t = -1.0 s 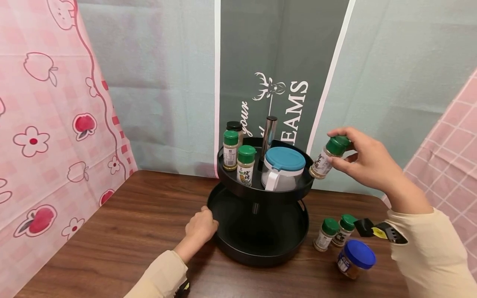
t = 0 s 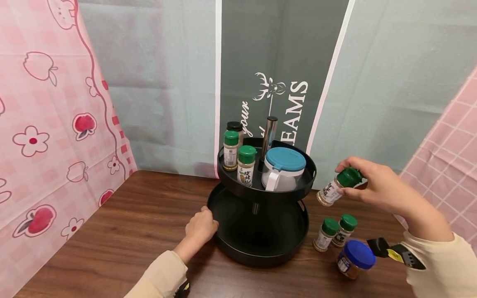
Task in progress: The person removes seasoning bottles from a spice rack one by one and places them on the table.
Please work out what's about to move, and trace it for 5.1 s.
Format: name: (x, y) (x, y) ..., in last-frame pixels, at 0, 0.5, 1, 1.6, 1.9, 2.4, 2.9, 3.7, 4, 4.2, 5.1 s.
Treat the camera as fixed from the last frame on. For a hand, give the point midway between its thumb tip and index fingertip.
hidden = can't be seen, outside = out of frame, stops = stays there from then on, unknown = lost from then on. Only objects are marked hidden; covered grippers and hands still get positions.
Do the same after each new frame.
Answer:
green-capped spice bottle: (338, 187) (340, 203) (343, 216) (341, 231) (339, 238) (333, 249) (332, 256) stops
right hand: (346, 184) (346, 200) (349, 212) (345, 229) (344, 236) (337, 246) (336, 255) (336, 257) (334, 254) (333, 251) (324, 225)

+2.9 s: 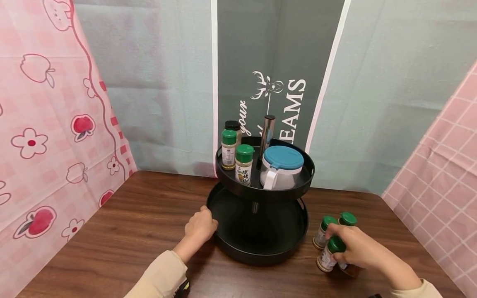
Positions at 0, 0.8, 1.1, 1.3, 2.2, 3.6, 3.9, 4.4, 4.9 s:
right hand: (335, 252) (334, 254) (332, 252) (331, 249) (322, 223) (292, 191) (282, 187) (275, 183) (282, 180)

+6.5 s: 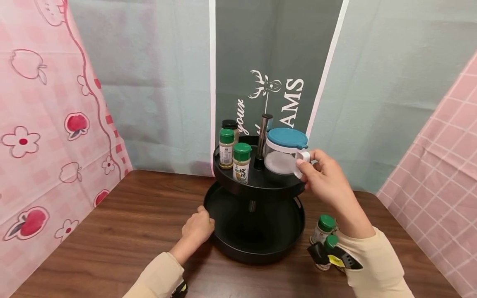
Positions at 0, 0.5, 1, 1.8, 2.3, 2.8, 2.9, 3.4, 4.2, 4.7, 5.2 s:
clear seasoning jar with teal lid and white handle: (285, 151) (294, 151) (314, 152) (345, 158) (359, 165) (365, 185) (365, 189) (375, 196) (381, 216) (381, 226) (376, 233)
right hand: (306, 163) (321, 160) (339, 161) (370, 173) (388, 180) (401, 193) (401, 196) (407, 213) (408, 237) (402, 247) (397, 250)

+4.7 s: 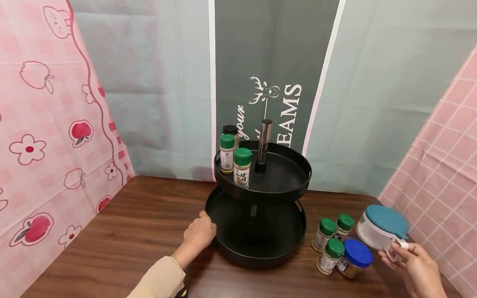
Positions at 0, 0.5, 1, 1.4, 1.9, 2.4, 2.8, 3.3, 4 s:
clear seasoning jar with teal lid and white handle: (382, 228) (377, 235) (376, 240) (377, 240) (378, 245) stops
right hand: (403, 249) (398, 253) (401, 259) (398, 260) (397, 273) stops

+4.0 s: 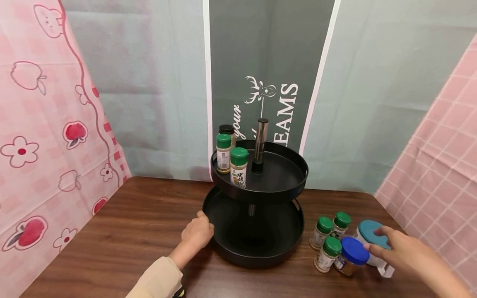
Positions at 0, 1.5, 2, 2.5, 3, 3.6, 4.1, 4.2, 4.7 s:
right hand: (378, 242) (309, 224) (304, 226) (305, 227) (308, 230) (307, 234) stops

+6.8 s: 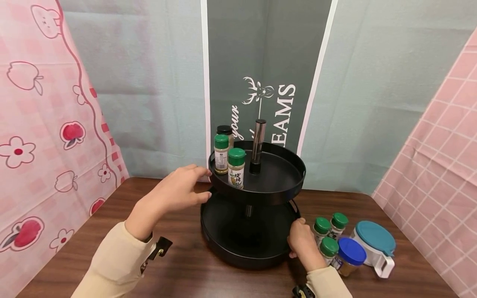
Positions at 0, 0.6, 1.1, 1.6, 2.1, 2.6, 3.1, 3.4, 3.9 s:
green-capped seasoning bottle with white and orange label: (236, 169) (236, 169) (236, 169) (238, 169) (237, 169) (235, 161) (234, 161) (233, 159) (224, 161)
left hand: (214, 186) (227, 167) (243, 158) (250, 160) (249, 159) (248, 148) (247, 147) (245, 145) (238, 147)

